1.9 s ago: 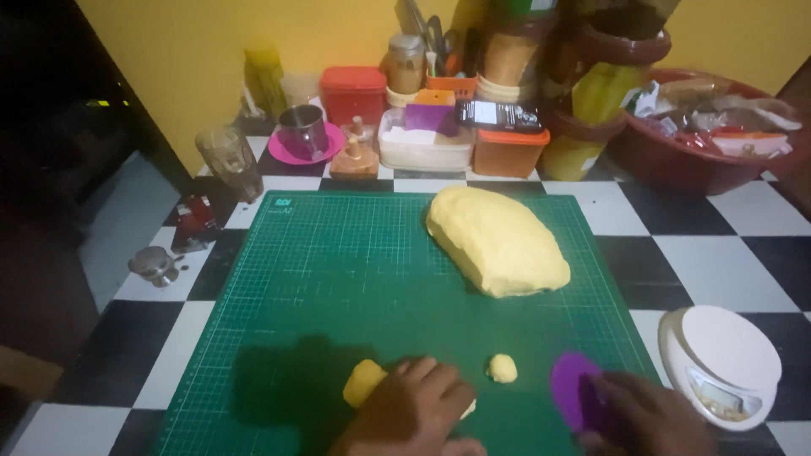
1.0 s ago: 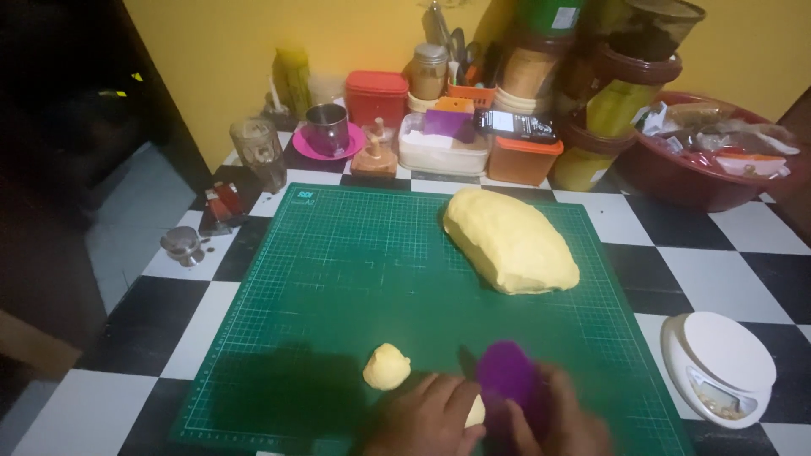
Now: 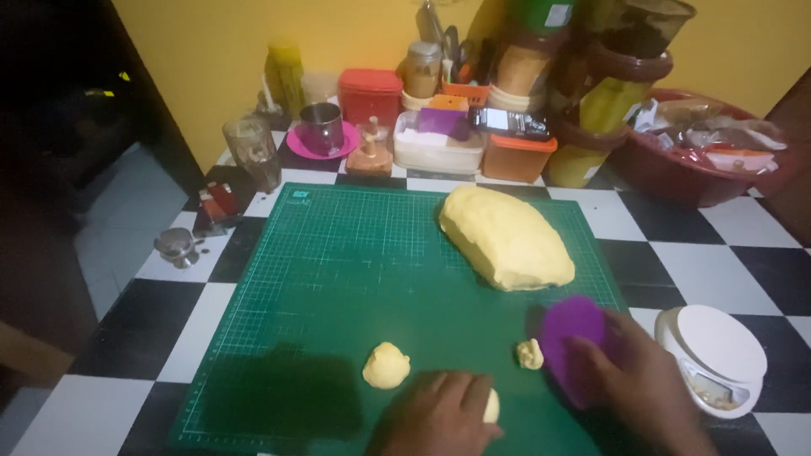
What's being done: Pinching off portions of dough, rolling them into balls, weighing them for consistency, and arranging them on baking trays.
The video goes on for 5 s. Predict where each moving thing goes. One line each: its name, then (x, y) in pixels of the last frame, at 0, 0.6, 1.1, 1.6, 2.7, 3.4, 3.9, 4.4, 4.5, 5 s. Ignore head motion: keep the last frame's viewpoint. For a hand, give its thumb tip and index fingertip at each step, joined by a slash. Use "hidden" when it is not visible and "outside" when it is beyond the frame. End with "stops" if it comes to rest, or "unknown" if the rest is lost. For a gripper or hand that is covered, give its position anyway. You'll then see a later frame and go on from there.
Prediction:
purple dough scraper: (579, 348) (622, 374) (622, 374) (622, 374) (622, 374) (622, 374) (622, 374) (622, 374) (622, 374) (598, 361)
yellow dough ball: (488, 405) (501, 406) (488, 414) (502, 433) (761, 321) (741, 327) (729, 330) stops
small dough scrap: (528, 355) (528, 355) (528, 355) (528, 355) (498, 350) (500, 352) (512, 355) (515, 353) (518, 352) (526, 341)
left hand: (498, 443)/(487, 389) (498, 447)/(499, 393) (467, 396)/(477, 365) (492, 347)/(503, 323) (489, 371)/(503, 341) (496, 375)/(500, 344) (512, 378)/(511, 336) (508, 378)/(509, 347) (512, 371)/(511, 349) (508, 359)/(524, 334)
right hand: (579, 342)/(600, 312) (517, 365)/(508, 344) (486, 438)/(463, 381) (499, 452)/(475, 401) outside (776, 339)/(792, 296) outside outside outside (587, 393)/(604, 342)

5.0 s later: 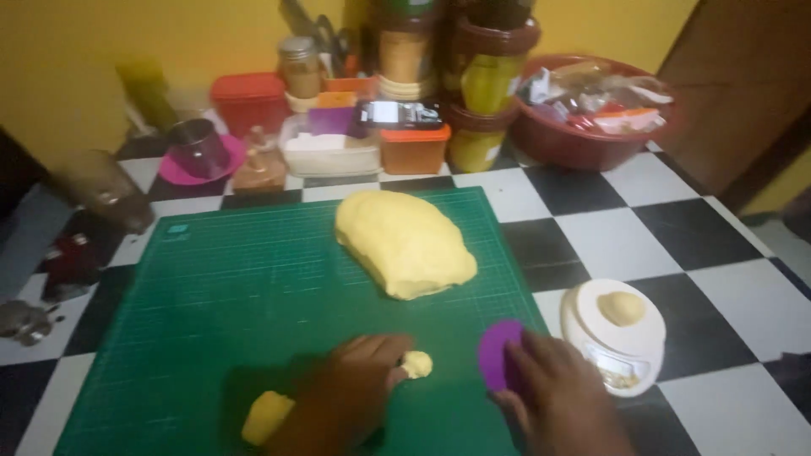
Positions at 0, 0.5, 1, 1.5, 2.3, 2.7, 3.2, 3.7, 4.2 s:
purple dough scraper: (504, 362) (431, 442) (449, 349) (416, 342) (502, 356) stops
small dough scrap: (416, 365) (413, 365) (384, 371) (391, 372) (404, 372) (417, 375) (391, 354) (383, 354) (383, 354)
tiny pinch of dough: hidden hidden hidden hidden (452, 356) (541, 328) (632, 300) (632, 300) hidden
left hand: (402, 386)/(418, 353) (401, 379)/(401, 372) (379, 387)/(393, 327) (372, 378)/(381, 304) (422, 382)/(421, 302) (427, 398)/(438, 359) (411, 362)/(405, 339) (411, 375)/(397, 339) (413, 369)/(404, 315)
right hand: (497, 398)/(509, 340) outside/(433, 402) (436, 385)/(451, 307) (402, 363)/(397, 317) (463, 359)/(460, 357) (632, 318)/(634, 304) (760, 306)/(754, 289) (738, 307)/(736, 291) (622, 313)/(632, 300)

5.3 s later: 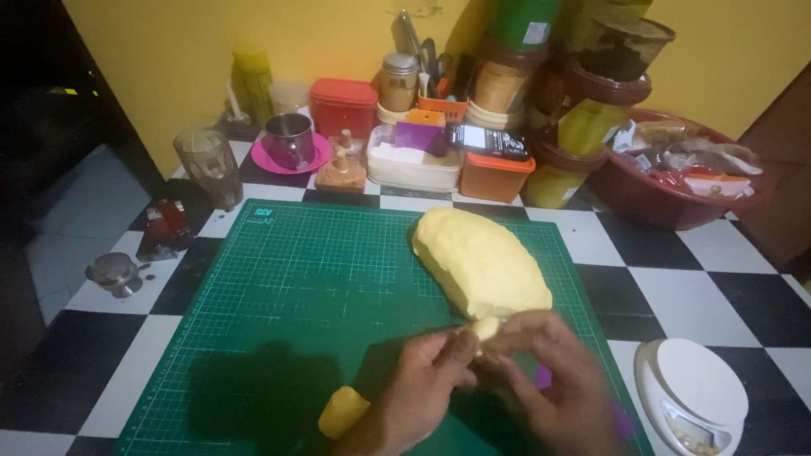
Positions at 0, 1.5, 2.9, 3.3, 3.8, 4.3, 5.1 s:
yellow dough ball: (483, 332) (517, 372) (510, 385) (495, 348) (500, 380) (500, 380) (493, 372)
left hand: (477, 330)/(499, 336) (508, 353)/(536, 350) (501, 354)/(525, 341) (496, 350)/(506, 327) (502, 377)/(523, 348) (490, 355)/(521, 343) (485, 328)/(523, 341)
right hand: (496, 360)/(487, 347) (522, 366)/(571, 279) (516, 367)/(514, 308) (508, 359)/(489, 304) (516, 376)/(500, 344) (509, 371)/(481, 342) (508, 349)/(508, 306)

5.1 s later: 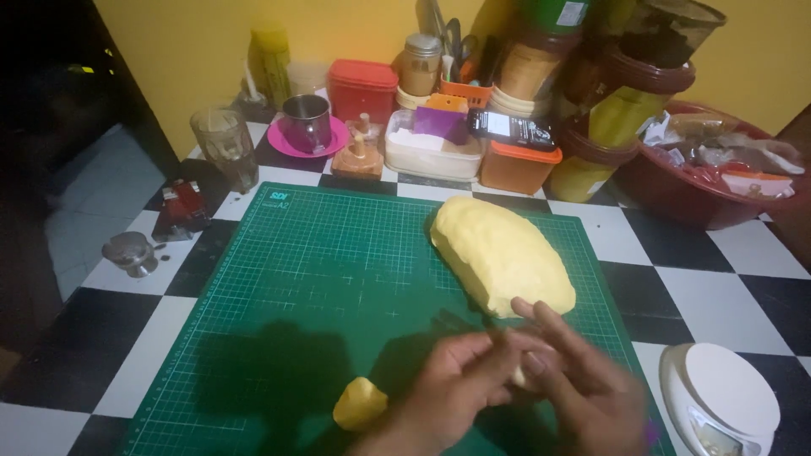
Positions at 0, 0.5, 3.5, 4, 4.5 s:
left hand: (516, 329)/(553, 344) (519, 341)/(547, 363) unknown
right hand: (535, 350)/(535, 305) (559, 410)/(561, 283) unknown

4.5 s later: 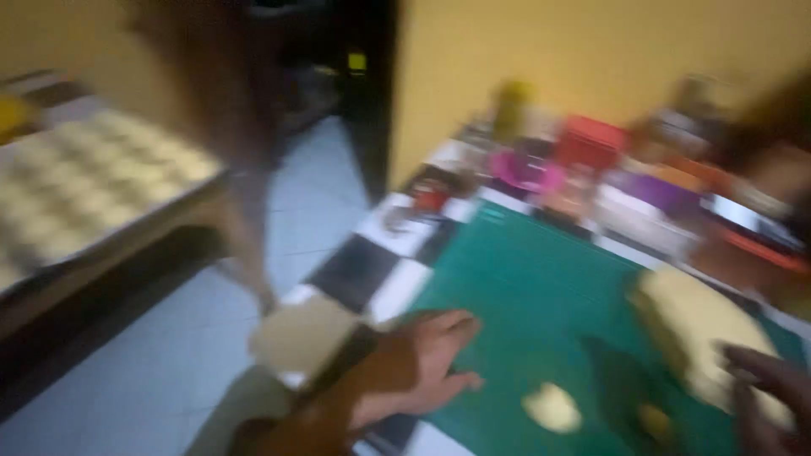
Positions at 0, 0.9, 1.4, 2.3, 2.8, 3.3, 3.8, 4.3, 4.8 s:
yellow dough ball: (553, 408) (715, 386) (684, 385) (702, 386) (702, 388) (708, 386) (730, 419) (730, 412) (726, 426)
left hand: (475, 381)/(475, 326) (728, 394)/(727, 369) (694, 388)/(690, 365) (703, 384)/(689, 347) (697, 389)/(699, 365) (696, 386)/(709, 372) (726, 439)/(752, 424) (727, 418)/(743, 400) (740, 401)/(734, 421)
right hand: (750, 385)/(736, 360) (740, 415)/(734, 366) (717, 394)/(704, 376) (730, 410)/(723, 390) (723, 407)/(735, 390) (721, 414)/(733, 402) (753, 420)/(739, 409) (753, 406)/(743, 383) (780, 419)/(717, 387)

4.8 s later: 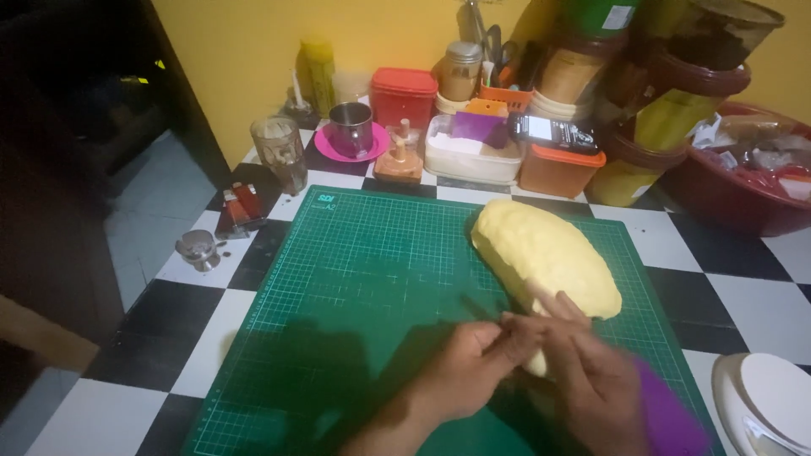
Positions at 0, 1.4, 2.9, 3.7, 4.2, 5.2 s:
purple dough scraper: (663, 412) (663, 412) (663, 412) (663, 412) (663, 412) (620, 409)
yellow dough ball: (533, 358) (524, 329) outside outside outside (545, 423)
small dough scrap: hidden hidden (510, 372) (489, 350) (501, 349) (510, 357)
left hand: (533, 332)/(545, 345) (510, 313)/(536, 318) (522, 396)/(521, 362) (496, 377)/(501, 347) (502, 371)/(508, 320) outside/(561, 418)
right hand: (563, 340)/(518, 323) (555, 346)/(585, 278) outside outside outside (611, 450)/(624, 378)

